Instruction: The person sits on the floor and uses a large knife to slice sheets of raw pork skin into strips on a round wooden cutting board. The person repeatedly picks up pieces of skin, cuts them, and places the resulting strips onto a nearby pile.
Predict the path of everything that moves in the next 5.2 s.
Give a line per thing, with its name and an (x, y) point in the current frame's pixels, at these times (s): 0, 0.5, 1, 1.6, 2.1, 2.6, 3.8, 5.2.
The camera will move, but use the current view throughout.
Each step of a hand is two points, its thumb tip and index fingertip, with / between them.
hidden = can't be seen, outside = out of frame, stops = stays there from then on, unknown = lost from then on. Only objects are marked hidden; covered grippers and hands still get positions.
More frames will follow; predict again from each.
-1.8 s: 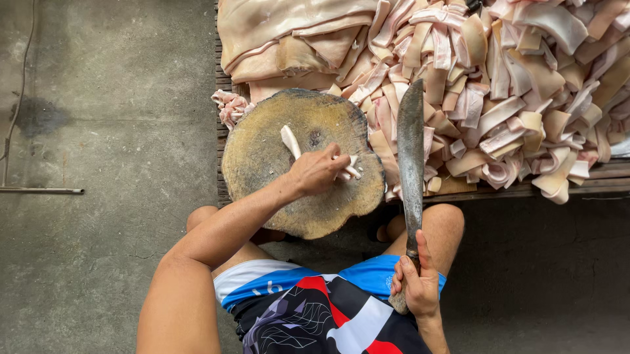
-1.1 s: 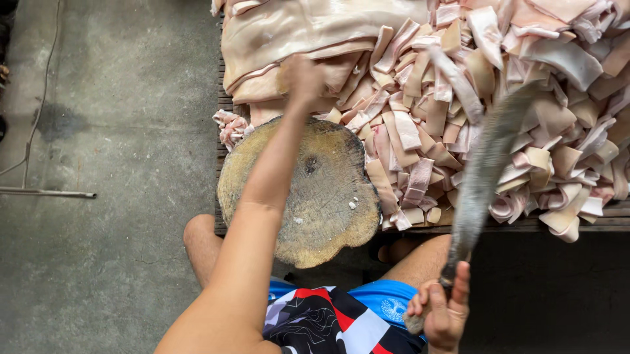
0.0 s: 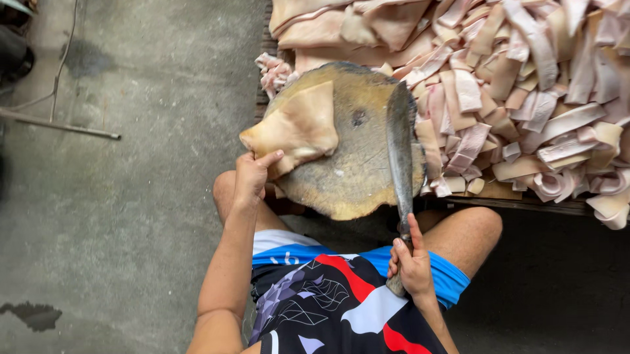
large knife: (402, 179) (400, 180) (397, 173) (397, 178) (390, 154) (352, 147) (539, 214) (353, 159)
pork skin piece with a large red patch: (295, 128) (322, 147) (328, 148) (369, 160) (327, 161) (319, 159) (323, 159) (329, 159)
left hand: (280, 151)/(277, 146) (309, 171)/(323, 178) (307, 162)/(276, 136) (377, 158)/(368, 138) (294, 148)/(295, 138) stops
right hand: (397, 243)/(411, 214) (395, 239)/(411, 212) (391, 235)/(406, 209) (387, 239)/(405, 214) (390, 235)/(403, 206) (363, 225)/(370, 194) (413, 273)/(407, 275) (365, 228)/(370, 202)

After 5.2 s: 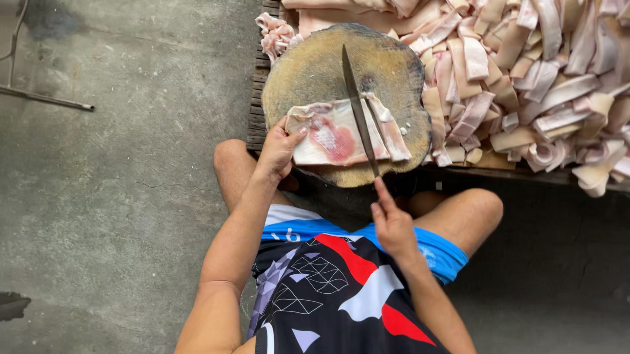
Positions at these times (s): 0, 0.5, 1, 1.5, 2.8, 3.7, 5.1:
large knife: (363, 133) (363, 115) (568, 248) (355, 129) (533, 166) hidden (352, 146)
pork skin piece with a large red patch: (345, 131) (352, 133) (356, 131) (354, 128) (372, 116) (382, 113) (382, 113)
left hand: (304, 126)/(304, 113) (309, 133)/(309, 129) (311, 133)/(311, 124) (304, 139)/(304, 133) (321, 123)/(320, 115) (277, 130)/(278, 122) (342, 157)/(343, 147)
right hand: (375, 202)/(381, 176) (375, 204)/(384, 178) (429, 238)/(452, 208) (371, 206)/(376, 177) (396, 209)/(405, 190) (359, 201)/(361, 178) (370, 232)/(376, 202)

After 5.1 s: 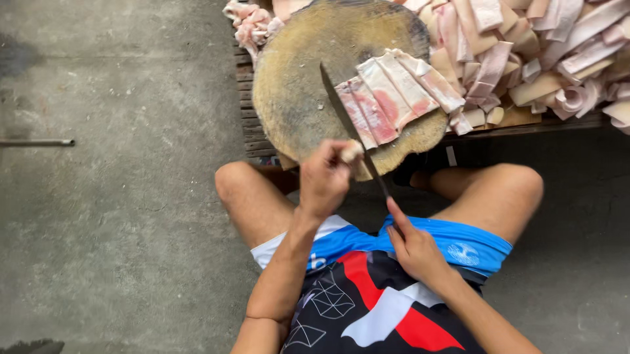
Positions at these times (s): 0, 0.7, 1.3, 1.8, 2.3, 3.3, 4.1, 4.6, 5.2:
large knife: (357, 138) (389, 109) (483, 87) (423, 96) (509, 116) (619, 85) (472, 102) (451, 129) (442, 123)
pork skin piece with a large red patch: (394, 98) (394, 98) (394, 98) (389, 95) (438, 90) outside hidden hidden hidden
squarish pale pink pork skin piece: hidden hidden hidden hidden outside outside outside (383, 88) (378, 92)
left hand: (348, 157)/(347, 146) (334, 165)/(327, 156) (301, 140)/(295, 131) (358, 106)/(321, 80) (416, 93)/(421, 76) outside outside (346, 149)/(364, 112) (349, 50)/(360, 70)
right hand: (390, 230)/(392, 197) (397, 229)/(412, 208) (418, 223)/(432, 203) (427, 203)/(446, 165) (473, 213)/(506, 184) (543, 197)/(587, 169) (459, 189)/(486, 151) (442, 211)/(468, 170) (446, 184)/(434, 161)

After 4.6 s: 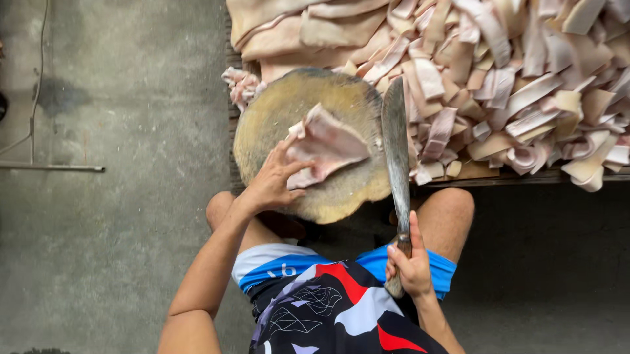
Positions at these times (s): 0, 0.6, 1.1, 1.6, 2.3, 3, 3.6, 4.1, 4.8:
large knife: (399, 177) (392, 171) (386, 169) (326, 143) (338, 147) (326, 141) (314, 134) (490, 302) (361, 131)
squarish pale pink pork skin piece: (327, 146) (330, 146) (326, 170) (314, 165) (316, 163) (313, 162) (313, 158) (314, 153) (295, 184)
left hand: (302, 192)/(312, 164) (306, 113)/(318, 127) (304, 131)/(313, 135) (294, 148)/(291, 144) (289, 146)/(290, 140) (286, 147)/(285, 140) (289, 150)/(282, 134) (288, 148)/(282, 133) (276, 174)/(277, 148)
right hand: (391, 250)/(415, 213) (396, 225)/(390, 204) (386, 220)/(392, 199) (343, 217)/(347, 191) (354, 222)/(356, 196) (353, 227)/(356, 208) (339, 222)/(343, 195) (412, 303)/(398, 284) (370, 201)/(380, 172)

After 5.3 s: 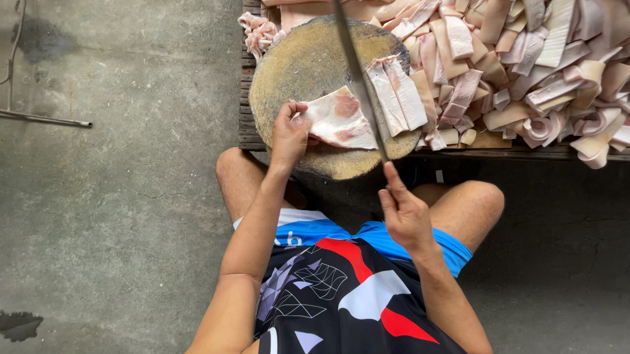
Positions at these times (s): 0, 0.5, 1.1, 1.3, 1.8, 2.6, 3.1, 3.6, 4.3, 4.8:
large knife: (361, 88) (472, 81) (372, 131) (362, 118) (445, 99) (397, 106) (397, 98) (389, 108) (398, 105) (384, 96)
squarish pale pink pork skin piece: (337, 120) (334, 111) (331, 117) (338, 121) (340, 128) (330, 122) (340, 143) (354, 158) (342, 143) (336, 138)
left hand: (310, 121)/(305, 111) (298, 114)/(290, 102) (303, 122)/(296, 107) (307, 130)/(300, 116) (308, 142)/(301, 133) (318, 133)/(311, 125) (321, 145)/(304, 122) (347, 147)/(348, 130) (345, 120)/(332, 112) (312, 144)/(305, 123)
right hand: (383, 192)/(391, 163) (426, 219)/(452, 180) (391, 187)/(396, 156) (390, 195)/(394, 167) (415, 226)/(444, 194) (398, 177)/(414, 147) (393, 175)/(411, 144) (389, 175)/(405, 145) (395, 175)/(414, 145) (392, 196)/(405, 165)

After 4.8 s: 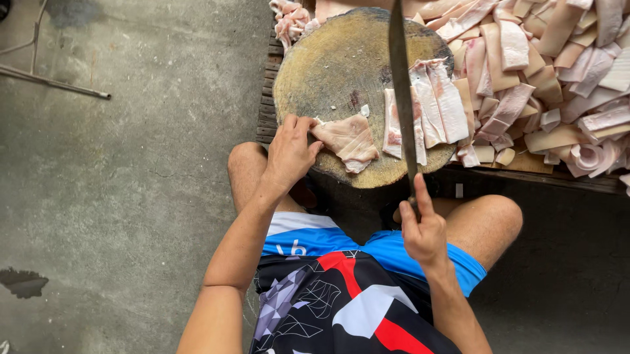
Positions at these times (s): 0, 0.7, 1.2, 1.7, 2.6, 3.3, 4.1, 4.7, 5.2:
large knife: (404, 98) (582, 228) (363, 112) (342, 123) (338, 153) (342, 153) (444, 166) (526, 146) (532, 148)
squarish pale pink pork skin piece: (348, 141) (345, 138) (341, 136) (345, 134) (341, 143) (353, 144) (353, 144) (442, 126) (443, 113)
left hand: (321, 145)/(315, 123) (318, 126)/(311, 124) (309, 122)/(306, 118) (277, 140)/(281, 133) (322, 135)/(312, 121) (265, 119)/(263, 114) (351, 104)/(352, 102) (401, 164)/(483, 134) (439, 124)/(475, 95)
right hand: (402, 207)/(420, 176) (431, 252)/(464, 224) (383, 204)/(390, 169) (364, 208)/(366, 181) (361, 235)/(362, 206) (370, 241)/(375, 209) (426, 237)/(452, 207) (483, 228)/(519, 203) (494, 221)/(525, 197)

